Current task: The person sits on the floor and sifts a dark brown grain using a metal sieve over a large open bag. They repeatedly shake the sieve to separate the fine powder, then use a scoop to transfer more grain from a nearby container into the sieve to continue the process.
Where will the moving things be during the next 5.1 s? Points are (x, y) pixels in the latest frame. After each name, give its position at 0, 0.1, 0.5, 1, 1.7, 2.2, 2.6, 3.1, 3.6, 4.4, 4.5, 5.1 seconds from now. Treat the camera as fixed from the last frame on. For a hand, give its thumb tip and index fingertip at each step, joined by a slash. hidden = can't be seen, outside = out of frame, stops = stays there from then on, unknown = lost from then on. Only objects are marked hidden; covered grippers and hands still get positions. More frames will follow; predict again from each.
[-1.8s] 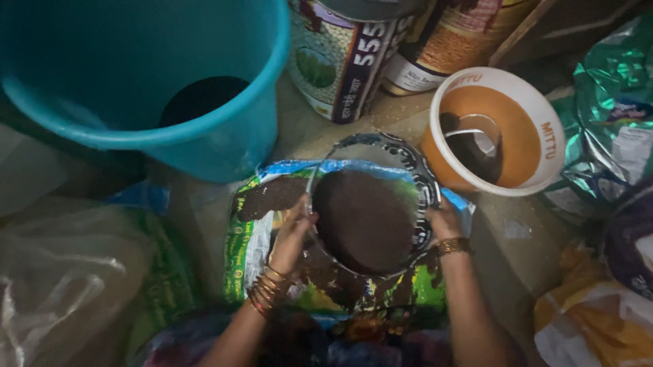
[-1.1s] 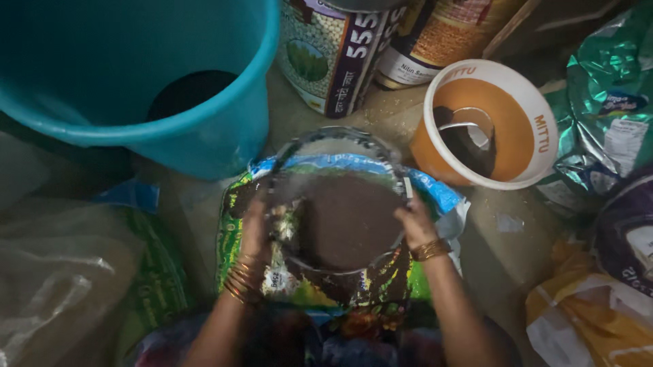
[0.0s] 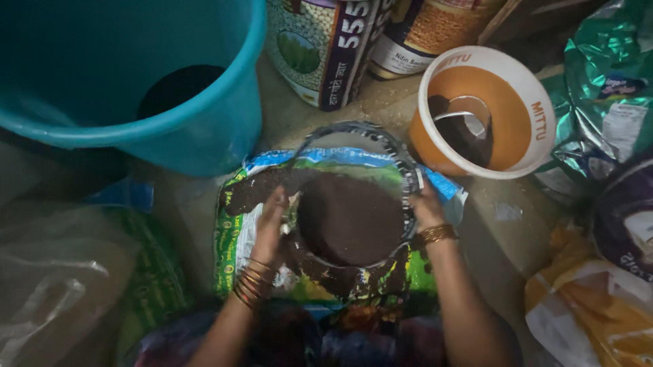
round steel fine-mesh sieve: (350, 195) (326, 197) (361, 195) (347, 196) (360, 195) (351, 195) (312, 196) (318, 193) (347, 197) (356, 200) (359, 203) (366, 213)
left hand: (280, 206)/(279, 193) (255, 196)/(264, 193) (297, 211)/(291, 195) (280, 204)/(282, 198) (285, 205)/(288, 195) (279, 200)/(282, 194) (244, 188)/(253, 193) (240, 186)/(254, 186) (278, 199)/(277, 187) (308, 240)/(304, 231) (311, 245)/(307, 235) (323, 251)/(312, 241)
right hand: (408, 197)/(409, 172) (390, 208)/(396, 176) (415, 195)/(414, 170) (406, 198)/(409, 173) (414, 197)/(419, 172) (408, 199)/(413, 174) (378, 211)/(383, 181) (383, 210)/(388, 179) (403, 205)/(407, 176) (417, 186)/(423, 166) (393, 193)/(391, 176) (353, 206)/(357, 194)

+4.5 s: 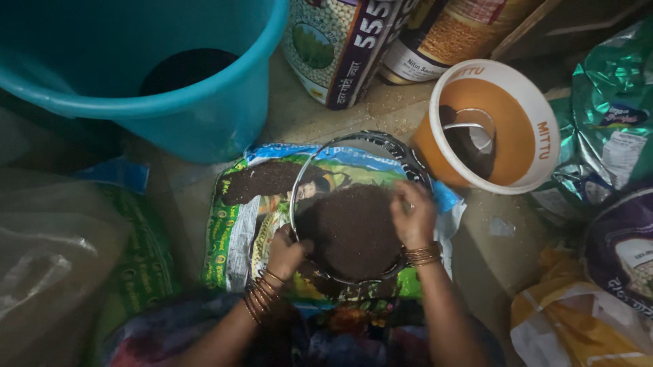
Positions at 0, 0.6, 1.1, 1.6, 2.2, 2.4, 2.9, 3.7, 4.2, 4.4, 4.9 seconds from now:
round steel fine-mesh sieve: (361, 206) (368, 216) (371, 225) (370, 222) (369, 221) (369, 222) (371, 223) (373, 205) (462, 138) outside outside
large teal plastic bucket: (143, 61) (143, 61) (143, 61) (143, 61) (143, 61) (143, 61) (143, 61) (143, 61) (140, 35) (155, 59) (144, 112)
left hand: (310, 244)/(306, 235) (322, 251)/(311, 241) (329, 252)/(319, 258) (330, 250)/(318, 248) (328, 251)/(321, 256) (327, 250)/(323, 256) (328, 252)/(324, 256) (295, 206)/(294, 204) (160, 150)/(136, 110) (191, 219)/(179, 199) (187, 269)/(174, 252)
right hand: (397, 198)/(396, 181) (356, 209)/(361, 197) (355, 202)/(354, 196) (386, 203)/(384, 193) (351, 201)/(357, 171) (370, 191)/(366, 175) (352, 209)/(349, 206) (436, 255)/(435, 223) (542, 194)/(522, 193) (605, 52)/outside (145, 140)/outside

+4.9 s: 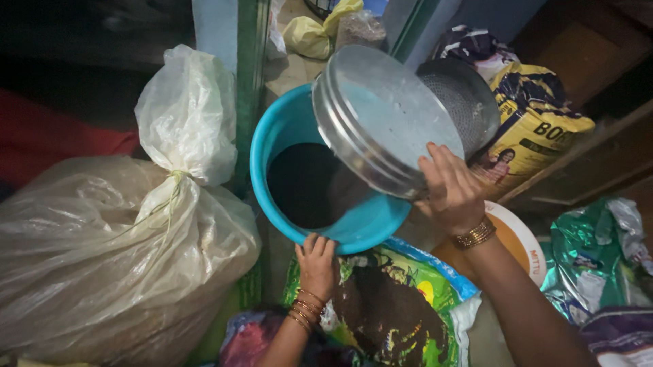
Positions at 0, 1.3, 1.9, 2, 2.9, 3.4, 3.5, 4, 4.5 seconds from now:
round steel fine-mesh sieve: (388, 122) (405, 305) (400, 301) (400, 301) (391, 304) (383, 308) (383, 307) (373, 238) (374, 251)
large teal plastic bucket: (321, 175) (330, 212) (335, 162) (333, 153) (325, 145) stops
left hand: (335, 257)/(335, 244) (335, 304)/(336, 295) (346, 245)/(347, 224) (344, 233)/(345, 206) (355, 353)/(348, 341) (346, 310)/(335, 302) (348, 303)/(337, 300) (336, 263)/(343, 268) (340, 269)/(338, 277)
right hand: (409, 182)/(430, 155) (438, 327)/(438, 324) (439, 326)/(446, 315) (438, 326)/(446, 315) (459, 305)/(470, 297) (484, 266)/(498, 264) (489, 261)/(497, 263) (495, 258)/(500, 258) (483, 258)/(496, 261)

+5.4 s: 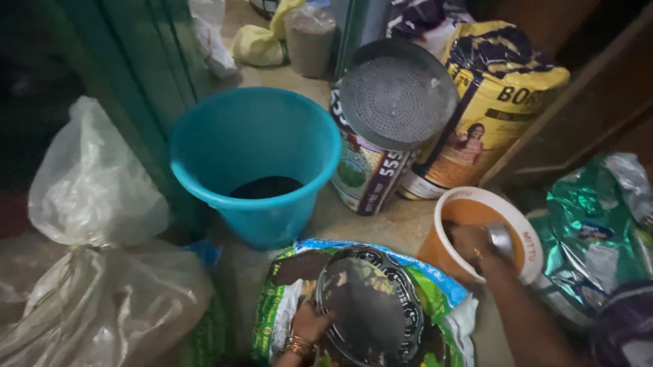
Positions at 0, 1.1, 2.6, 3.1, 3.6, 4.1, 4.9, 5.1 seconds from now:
round steel fine-mesh sieve: (368, 305) (365, 296) (394, 333) (410, 346) outside outside outside outside
steel scoop mug with handle: (494, 241) (462, 250) (484, 243) stops
left hand: (331, 316)/(316, 310) (327, 315)/(317, 308) (332, 344)/(329, 322) (334, 366)/(338, 344) outside outside outside/(311, 355) outside/(305, 366)
right hand: (445, 241)/(445, 234) (484, 266)/(491, 250) (450, 331)/(441, 315) (459, 335)/(450, 325) (455, 366)/(454, 333) outside/(448, 351) outside/(462, 349) outside/(447, 351)

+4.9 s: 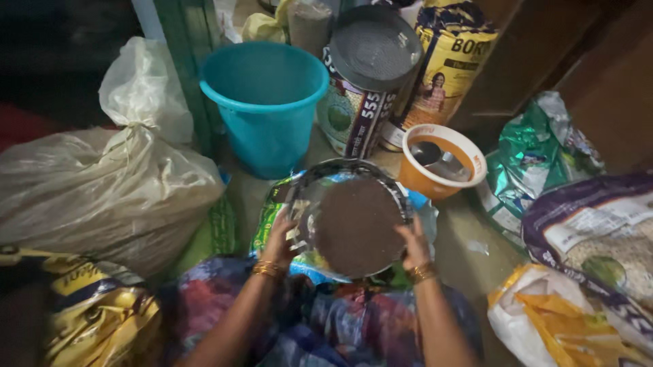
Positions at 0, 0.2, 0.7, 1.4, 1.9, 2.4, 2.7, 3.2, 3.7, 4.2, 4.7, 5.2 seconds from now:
round steel fine-mesh sieve: (350, 218) (341, 220) (338, 216) (329, 198) (338, 197) (351, 197) (345, 197) (327, 196) (324, 192) (330, 195) (348, 191) (361, 191)
left hand: (297, 223)/(295, 209) (289, 228)/(291, 222) (285, 216)/(288, 221) (280, 184)/(288, 188) (287, 186)/(292, 185) (294, 194)/(297, 186) (298, 194)/(301, 185) (287, 192)/(287, 186) (285, 182)/(284, 178) (282, 188)/(289, 190) (290, 190)/(294, 182) (304, 193)/(308, 181)
right hand: (399, 229)/(407, 211) (389, 228)/(395, 209) (390, 217)/(393, 202) (389, 203)/(392, 195) (389, 203)/(386, 198) (392, 203)/(395, 196) (393, 201)/(395, 195) (382, 203)/(386, 193) (380, 207)/(384, 192) (378, 207)/(383, 194) (387, 206)/(396, 197) (396, 204)/(399, 197)

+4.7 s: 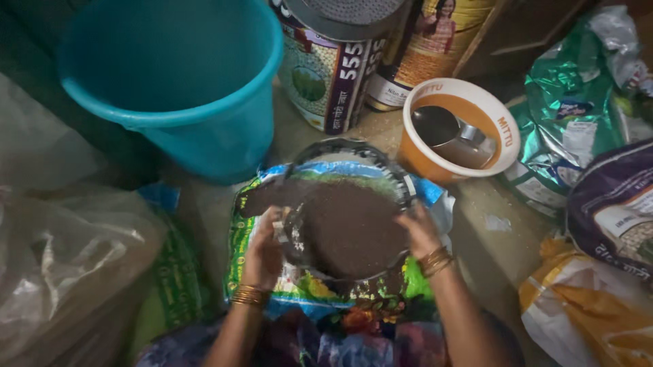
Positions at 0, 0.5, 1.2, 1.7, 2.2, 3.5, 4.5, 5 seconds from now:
round steel fine-mesh sieve: (347, 210) (365, 209) (339, 212) (355, 209) (369, 210) (339, 213) (365, 212) (359, 210)
left hand: (268, 232)/(273, 210) (287, 237)/(292, 211) (267, 227)/(274, 214) (283, 232)/(287, 210) (301, 237)/(301, 212) (275, 225)/(278, 212) (300, 235)/(295, 214) (293, 232)/(289, 214)
right hand: (399, 219)/(408, 200) (411, 216)/(413, 201) (394, 225)/(401, 205) (403, 215)/(405, 203) (413, 215)/(419, 203) (393, 224)/(395, 204) (411, 219)/(413, 209) (407, 215)/(406, 201)

